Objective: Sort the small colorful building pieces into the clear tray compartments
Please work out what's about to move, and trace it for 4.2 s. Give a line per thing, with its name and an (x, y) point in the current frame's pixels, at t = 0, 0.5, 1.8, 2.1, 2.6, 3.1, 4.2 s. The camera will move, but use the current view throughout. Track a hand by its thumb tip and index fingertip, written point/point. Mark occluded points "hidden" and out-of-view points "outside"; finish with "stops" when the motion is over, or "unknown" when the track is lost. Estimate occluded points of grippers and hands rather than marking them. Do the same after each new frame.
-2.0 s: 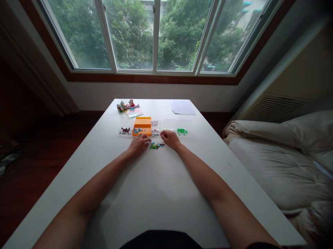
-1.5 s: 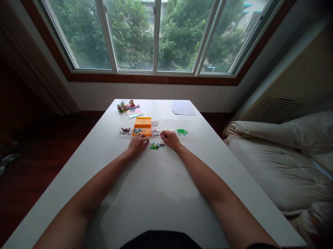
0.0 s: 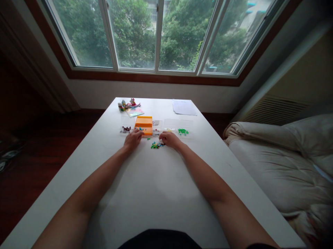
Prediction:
left hand: (141, 135)/(145, 134) (142, 137)/(146, 137) (144, 140)/(147, 140) (145, 140)/(148, 140) (149, 140)/(151, 138) (156, 140)/(156, 140) (157, 138)/(157, 138)
right hand: (164, 139)/(160, 140) (165, 141)/(161, 140) (162, 136)/(159, 136) (172, 128)/(169, 125) (163, 134)/(160, 134) (162, 137)/(161, 138) (158, 138)/(157, 138)

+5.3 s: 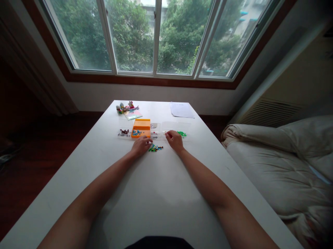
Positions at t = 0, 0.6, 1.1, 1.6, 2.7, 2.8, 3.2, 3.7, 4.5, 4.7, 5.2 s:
small green building piece: hidden hidden (157, 142) (179, 130) hidden hidden hidden hidden hidden hidden hidden
left hand: (150, 144)/(152, 143) (151, 145)/(152, 145) (153, 142)/(153, 142) (151, 146)/(154, 145) (142, 135)/(143, 134) (140, 133)/(140, 132) (149, 142)/(150, 142) (153, 151)/(154, 150) (132, 131)/(132, 131) (128, 131)/(127, 131) (139, 135)/(140, 134)
right hand: (167, 134)/(167, 137) (159, 141)/(160, 144) (157, 142)/(157, 143) (180, 129)/(179, 129) (164, 139)/(163, 139) (164, 139)/(163, 140) (164, 140)/(163, 140) (164, 139)/(163, 140) (156, 146)/(155, 147) (153, 149)/(152, 149) (154, 150)/(153, 149)

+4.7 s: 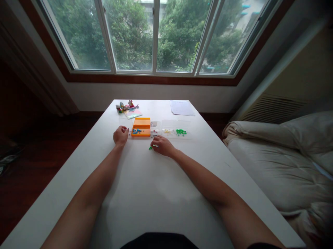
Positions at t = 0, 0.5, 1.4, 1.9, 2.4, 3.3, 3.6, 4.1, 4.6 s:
left hand: (128, 130)/(127, 129) (139, 133)/(140, 132) (139, 134)/(141, 134) (139, 134)/(141, 134) (139, 135)/(141, 134) (149, 144)/(151, 144) (151, 145)/(152, 145) (143, 135)/(144, 135) (144, 136)/(145, 135)
right hand: (153, 147)/(152, 147) (154, 148)/(153, 147) (154, 147)/(151, 146) (155, 148)/(153, 147) (153, 148)/(152, 149) (168, 129)/(167, 129) (170, 130)/(168, 129) (162, 137)/(160, 137) (161, 138)/(159, 139)

